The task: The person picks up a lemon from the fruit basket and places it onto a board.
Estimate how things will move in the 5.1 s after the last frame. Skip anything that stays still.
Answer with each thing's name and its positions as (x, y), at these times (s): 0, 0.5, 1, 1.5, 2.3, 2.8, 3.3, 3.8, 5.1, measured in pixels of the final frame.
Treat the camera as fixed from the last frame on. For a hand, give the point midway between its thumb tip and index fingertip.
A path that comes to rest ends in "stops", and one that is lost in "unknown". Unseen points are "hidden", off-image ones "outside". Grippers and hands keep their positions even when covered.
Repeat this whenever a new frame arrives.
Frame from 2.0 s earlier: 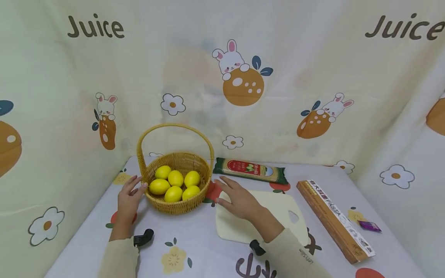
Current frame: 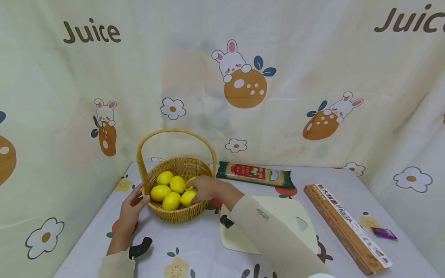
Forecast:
yellow lemon: (188, 198) (192, 189) (202, 189) (223, 191) (236, 199) stops
right hand: (196, 194) (198, 186) (206, 185) (229, 189) (242, 196) (243, 196) (227, 191) (197, 189) (181, 200)

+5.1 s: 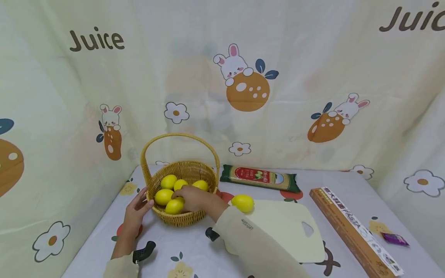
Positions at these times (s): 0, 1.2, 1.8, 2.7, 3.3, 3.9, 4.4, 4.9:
yellow lemon: (175, 205) (181, 200) (215, 196) (262, 195) (269, 204) stops
right hand: (184, 204) (189, 199) (221, 195) (265, 193) (274, 200) (275, 202) (276, 203) (273, 201)

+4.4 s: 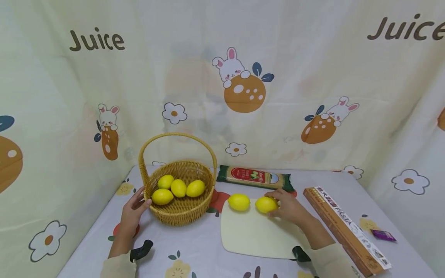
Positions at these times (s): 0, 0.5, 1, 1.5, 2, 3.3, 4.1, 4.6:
yellow lemon: (162, 197) (162, 197) (162, 197) (162, 197) (162, 197) (158, 199) (170, 201) (179, 199)
right hand: (272, 202) (268, 200) (245, 192) (206, 191) (187, 195) (167, 194) (180, 196) (188, 197)

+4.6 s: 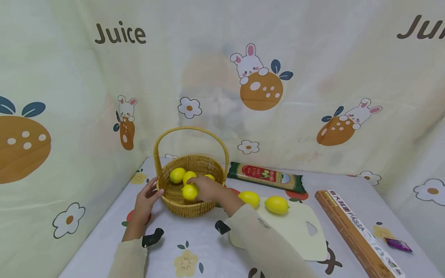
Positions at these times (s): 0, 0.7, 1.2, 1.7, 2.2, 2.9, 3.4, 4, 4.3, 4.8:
yellow lemon: (190, 192) (201, 186) (213, 183) (235, 184) (260, 187) (285, 196) (299, 200) (306, 206) stops
right hand: (199, 191) (209, 185) (219, 183) (241, 184) (265, 188) (290, 195) (304, 199) (309, 205) stops

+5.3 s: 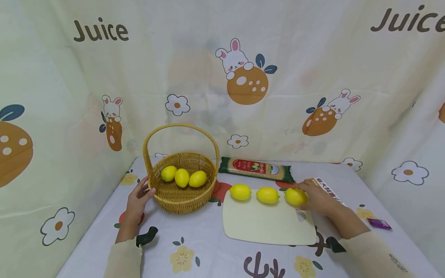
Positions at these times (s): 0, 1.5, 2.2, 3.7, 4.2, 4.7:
right hand: (297, 196) (292, 190) (231, 182) (200, 178) stops

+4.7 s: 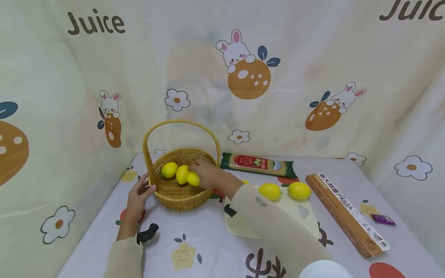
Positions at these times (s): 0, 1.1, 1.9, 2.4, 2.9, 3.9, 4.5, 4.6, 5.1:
yellow lemon: (193, 178) (214, 186) (240, 209) (243, 215) (244, 218) stops
right hand: (202, 176) (220, 185) (244, 208) (248, 214) (248, 217) (226, 207) (202, 183) (201, 181) (197, 174)

